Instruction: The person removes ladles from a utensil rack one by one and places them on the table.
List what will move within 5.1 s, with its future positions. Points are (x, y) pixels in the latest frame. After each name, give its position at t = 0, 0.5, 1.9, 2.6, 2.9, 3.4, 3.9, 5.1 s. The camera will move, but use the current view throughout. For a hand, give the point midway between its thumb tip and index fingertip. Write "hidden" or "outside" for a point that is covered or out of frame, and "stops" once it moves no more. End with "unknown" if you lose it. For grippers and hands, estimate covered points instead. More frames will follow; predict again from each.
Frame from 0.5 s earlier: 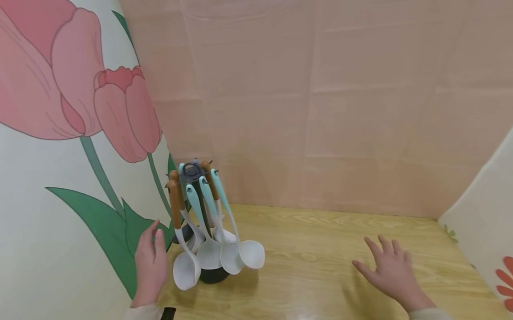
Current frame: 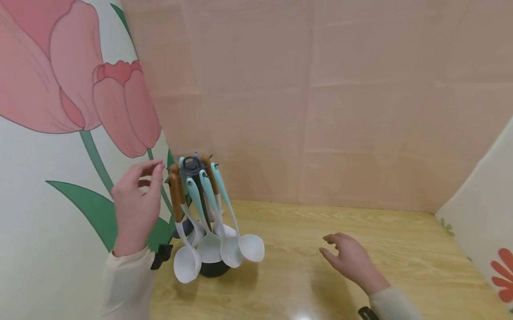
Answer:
white ladle with teal handle: (236, 226) (236, 226) (231, 227) (234, 227) (240, 229) (249, 231) (256, 236) (256, 247)
left hand: (171, 164) (202, 154) (207, 155) (207, 156) (207, 155) (208, 158) stops
right hand: (331, 245) (287, 244) (238, 230) (241, 229) (246, 229) (256, 231) (262, 235) (264, 244)

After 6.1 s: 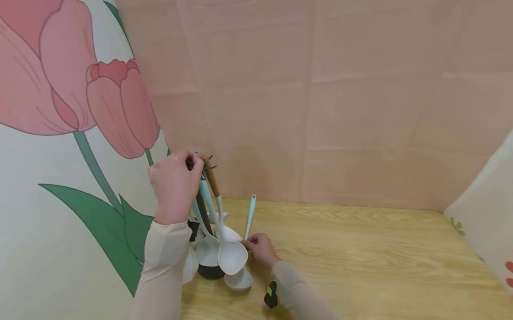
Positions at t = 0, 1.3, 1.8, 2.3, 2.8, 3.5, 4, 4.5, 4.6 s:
white ladle with teal handle: (245, 245) (239, 253) (242, 252) (242, 255) (240, 258) (241, 280) stops
right hand: (253, 245) (252, 253) (254, 253) (256, 252) (258, 249) (253, 242) (241, 236) (233, 232) (231, 231)

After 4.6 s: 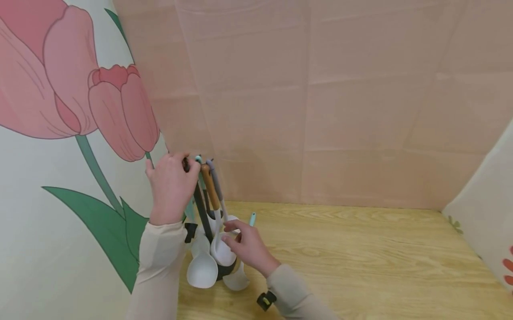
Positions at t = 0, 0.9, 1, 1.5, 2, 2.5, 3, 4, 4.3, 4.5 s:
white ladle with wooden handle: (219, 219) (217, 221) (217, 221) (217, 225) (219, 225) (220, 226) (224, 226) (230, 228) (234, 227) (237, 227)

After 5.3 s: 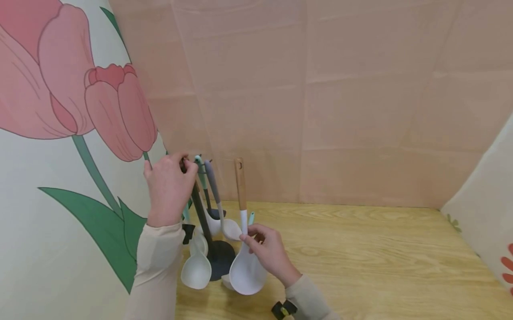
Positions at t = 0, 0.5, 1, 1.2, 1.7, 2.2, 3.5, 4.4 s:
white ladle with wooden handle: (244, 230) (251, 232) (256, 234) (257, 236) (261, 241) (266, 247) (261, 251) (263, 264)
right hand: (250, 234) (257, 234) (261, 235) (263, 236) (268, 240) (273, 245) (270, 249) (263, 235)

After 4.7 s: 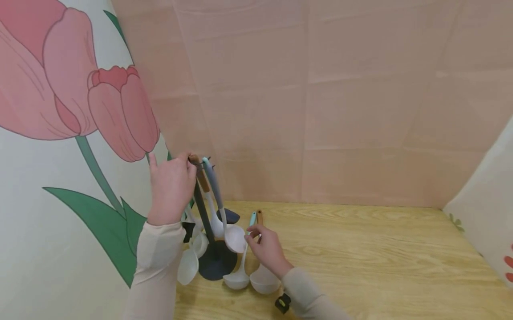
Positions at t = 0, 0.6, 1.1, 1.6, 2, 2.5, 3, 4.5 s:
white ladle with gray-blue handle: (222, 212) (222, 212) (221, 214) (222, 214) (222, 215) (221, 216) (221, 219) (224, 222)
right hand: (255, 234) (239, 234) (236, 226) (236, 224) (233, 223) (230, 225) stops

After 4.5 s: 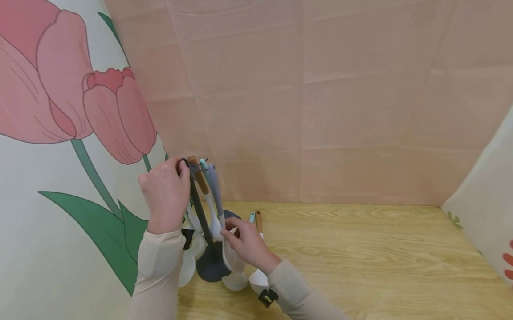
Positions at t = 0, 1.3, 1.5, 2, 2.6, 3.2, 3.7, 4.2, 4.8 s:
white ladle with gray-blue handle: (223, 223) (231, 226) (234, 227) (240, 229) (250, 235) (264, 239) (277, 242) (283, 243) (287, 249)
right hand: (230, 229) (238, 231) (240, 232) (246, 233) (256, 237) (270, 241) (283, 242) (290, 244) (294, 250)

